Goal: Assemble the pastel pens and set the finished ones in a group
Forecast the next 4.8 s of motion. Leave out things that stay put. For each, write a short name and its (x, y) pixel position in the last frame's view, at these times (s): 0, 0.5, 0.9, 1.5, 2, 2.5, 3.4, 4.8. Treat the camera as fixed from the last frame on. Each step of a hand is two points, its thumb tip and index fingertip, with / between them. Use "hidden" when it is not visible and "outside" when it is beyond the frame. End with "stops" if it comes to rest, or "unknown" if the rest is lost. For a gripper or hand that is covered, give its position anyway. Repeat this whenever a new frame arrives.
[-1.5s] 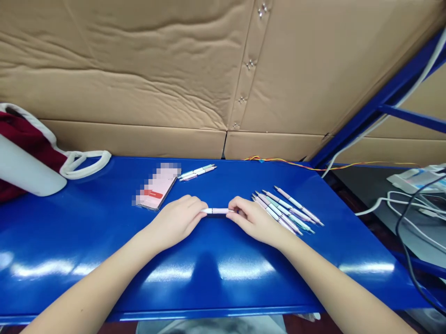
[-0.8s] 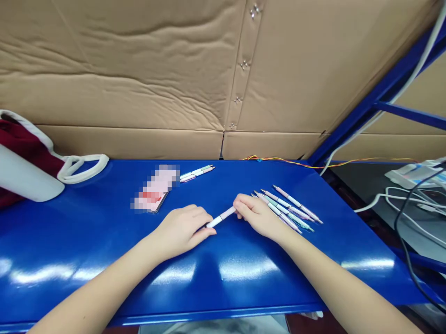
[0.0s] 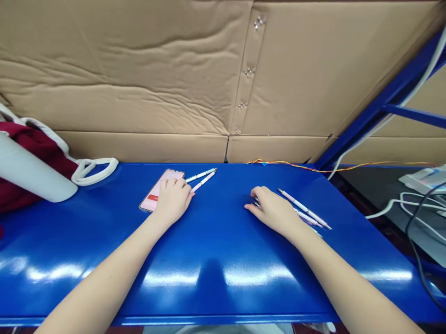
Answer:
pink and white pen: (201, 184) (220, 207) (215, 214) (220, 216) (220, 221) (220, 221) (215, 223) (214, 221)
left hand: (194, 192)/(190, 193) (205, 208)/(205, 207) (208, 217)/(208, 208) (215, 221)/(213, 219) (215, 225)/(215, 226) (216, 224)/(217, 223) (213, 225)/(214, 224) (212, 223)/(213, 222)
right hand: (248, 204)/(251, 198) (243, 204)/(240, 206) (234, 212)/(231, 217) (237, 218)/(240, 222) (233, 222)/(235, 228) (234, 222)/(234, 225) (232, 223)/(231, 225) (241, 221)/(238, 224)

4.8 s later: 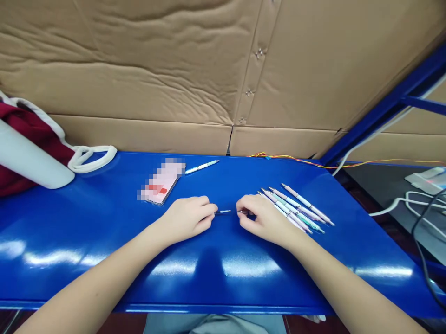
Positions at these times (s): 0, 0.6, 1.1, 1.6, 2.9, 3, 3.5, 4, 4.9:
pink and white pen: (215, 212) (190, 213) (188, 213) (201, 213) (185, 222) (185, 222) (185, 222) (185, 222) (210, 199)
metal pen tip cone: (240, 213) (225, 217) hidden hidden (232, 221) stops
small pen spring: hidden hidden (221, 224) (209, 246) hidden hidden hidden (228, 198) (232, 194)
left hand: (213, 215)/(214, 214) (224, 221)/(223, 220) (222, 227)/(217, 219) (200, 212)/(198, 214) unknown
right hand: (243, 214)/(239, 217) (227, 219)/(227, 218) (234, 218)/(233, 214) (224, 223)/(220, 221) (200, 283)/(194, 271) (202, 281)/(196, 271) (221, 228)/(219, 235) (234, 200)/(229, 202) (240, 194)/(235, 194)

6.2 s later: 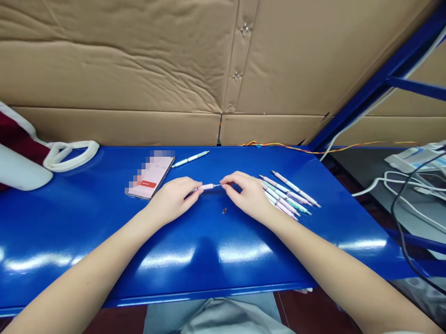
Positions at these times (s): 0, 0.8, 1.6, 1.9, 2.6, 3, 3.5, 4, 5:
pink and white pen: (201, 188) (198, 175) (207, 175) (207, 175) (207, 175) (210, 175) stops
metal pen tip cone: (224, 211) (222, 210) (223, 175) (223, 175) (220, 178) (221, 178) (221, 179) (221, 178) hidden
left hand: (202, 192)/(203, 188) (199, 178)/(203, 174) (204, 179)/(207, 177) (204, 180)/(207, 177) (205, 181)/(209, 179) stops
right hand: (226, 183)/(221, 185) (228, 209)/(224, 213) (227, 176)/(224, 176) (227, 176)/(224, 177) (222, 176)/(221, 178) (221, 177)/(220, 179) (222, 181)/(219, 178) (220, 179)/(218, 177) (221, 177)/(220, 177)

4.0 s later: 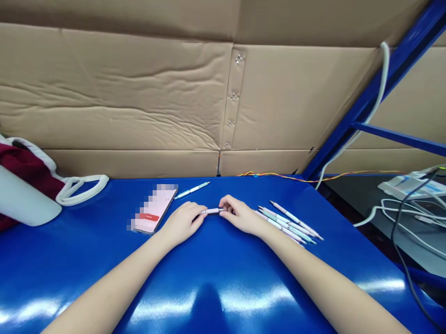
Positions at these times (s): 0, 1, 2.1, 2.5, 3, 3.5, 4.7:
pink and white pen: (210, 212) (211, 211) (272, 241) hidden hidden hidden hidden
mint and white pen: (192, 190) (192, 190) (196, 197) (203, 207) (213, 216) (214, 217) (212, 219)
left hand: (206, 214)/(210, 212) (208, 215)/(210, 213) (189, 204)/(194, 198) (198, 210)/(199, 210) (208, 218)/(208, 214) (209, 219)/(206, 220) (208, 221)/(208, 220)
right hand: (219, 211)/(218, 209) (220, 209)/(220, 209) (245, 208)/(240, 207) (238, 209)/(234, 202) (224, 216)/(223, 218) stops

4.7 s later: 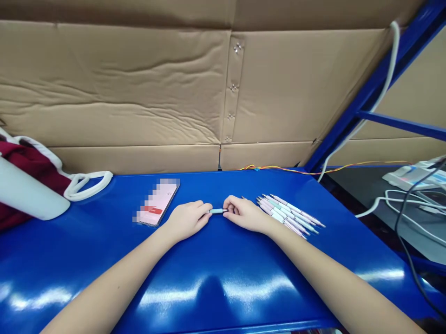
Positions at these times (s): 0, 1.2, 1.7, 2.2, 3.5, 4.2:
mint and white pen: (214, 212) (209, 206) (210, 203) (212, 208) (209, 204) (211, 208)
left hand: (210, 213)/(210, 212) (205, 208)/(203, 207) (213, 212)/(210, 205) (216, 218)/(211, 216) (205, 208)/(201, 206) (208, 211)/(205, 209)
right hand: (225, 211)/(223, 210) (233, 206)/(230, 208) (222, 212)/(221, 213) (231, 214)/(227, 214) (231, 201)/(229, 204) (226, 206)/(223, 208)

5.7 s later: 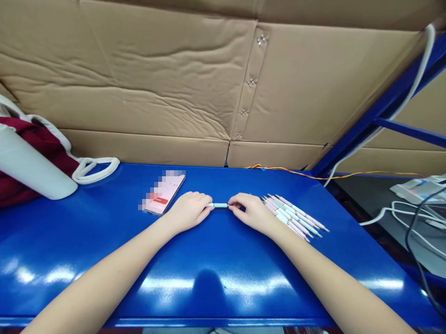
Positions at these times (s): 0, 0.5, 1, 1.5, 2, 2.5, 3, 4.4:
mint and white pen: (217, 205) (217, 203) (218, 204) (217, 206) (218, 204) (220, 204) (274, 234) (235, 212)
left hand: (213, 207)/(210, 206) (212, 207)/(210, 205) (212, 208)/(211, 206) (212, 208)/(210, 206) (212, 207)/(210, 205) (217, 211)/(212, 209) (219, 219)/(218, 212) (219, 210)/(220, 206)
right hand: (232, 206)/(228, 207) (229, 203)/(227, 203) (229, 206)/(229, 203) (229, 205)/(229, 209) (230, 205)/(229, 207) (231, 200)/(230, 205) (244, 198)/(251, 198) (246, 192)/(246, 196)

